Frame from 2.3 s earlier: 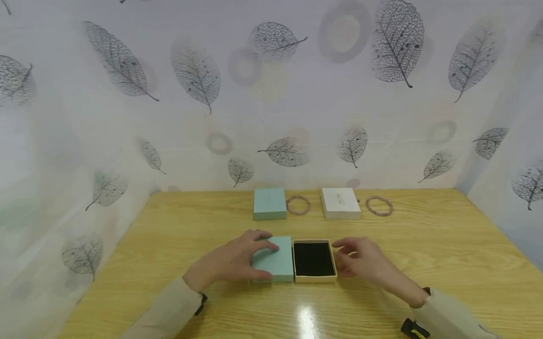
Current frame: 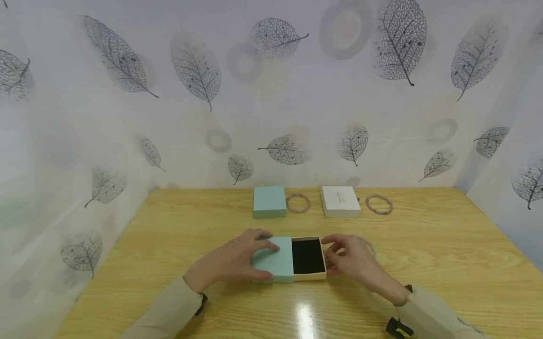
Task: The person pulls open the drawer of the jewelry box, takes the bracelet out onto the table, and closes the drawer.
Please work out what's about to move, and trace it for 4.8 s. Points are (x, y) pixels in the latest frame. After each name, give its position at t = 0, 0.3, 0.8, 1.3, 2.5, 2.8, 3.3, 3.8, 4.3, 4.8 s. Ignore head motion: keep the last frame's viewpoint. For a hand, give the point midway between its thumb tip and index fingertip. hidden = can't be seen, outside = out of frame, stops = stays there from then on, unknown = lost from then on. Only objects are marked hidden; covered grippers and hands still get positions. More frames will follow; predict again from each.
right hand: (323, 250) (322, 250) (320, 252) (318, 251) (314, 252) (313, 252) (312, 252) (310, 252) stops

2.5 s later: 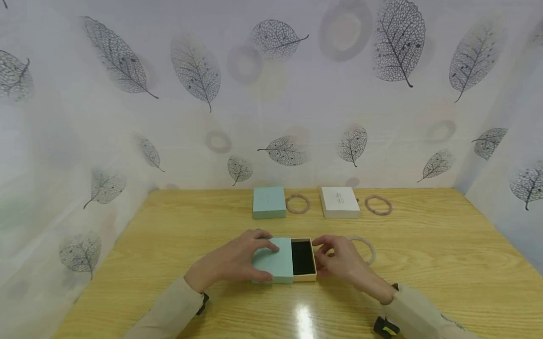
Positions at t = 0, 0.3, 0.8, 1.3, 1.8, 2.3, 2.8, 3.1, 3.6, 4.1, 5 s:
right hand: (314, 252) (313, 253) (311, 253) (310, 253) (309, 253) (307, 253) (304, 253) (302, 253) (300, 253) (296, 253) (293, 253)

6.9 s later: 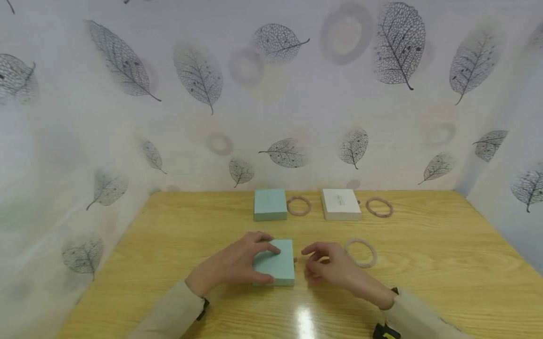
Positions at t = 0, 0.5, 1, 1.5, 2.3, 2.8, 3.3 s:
light teal jewelry box with sliding drawer: (274, 261) (280, 259) (294, 256) (308, 253) (316, 251) stops
left hand: (276, 268) (282, 265) (297, 263) (311, 260) (320, 257) stops
right hand: (305, 260) (331, 262) (346, 258) (354, 253) (360, 250) stops

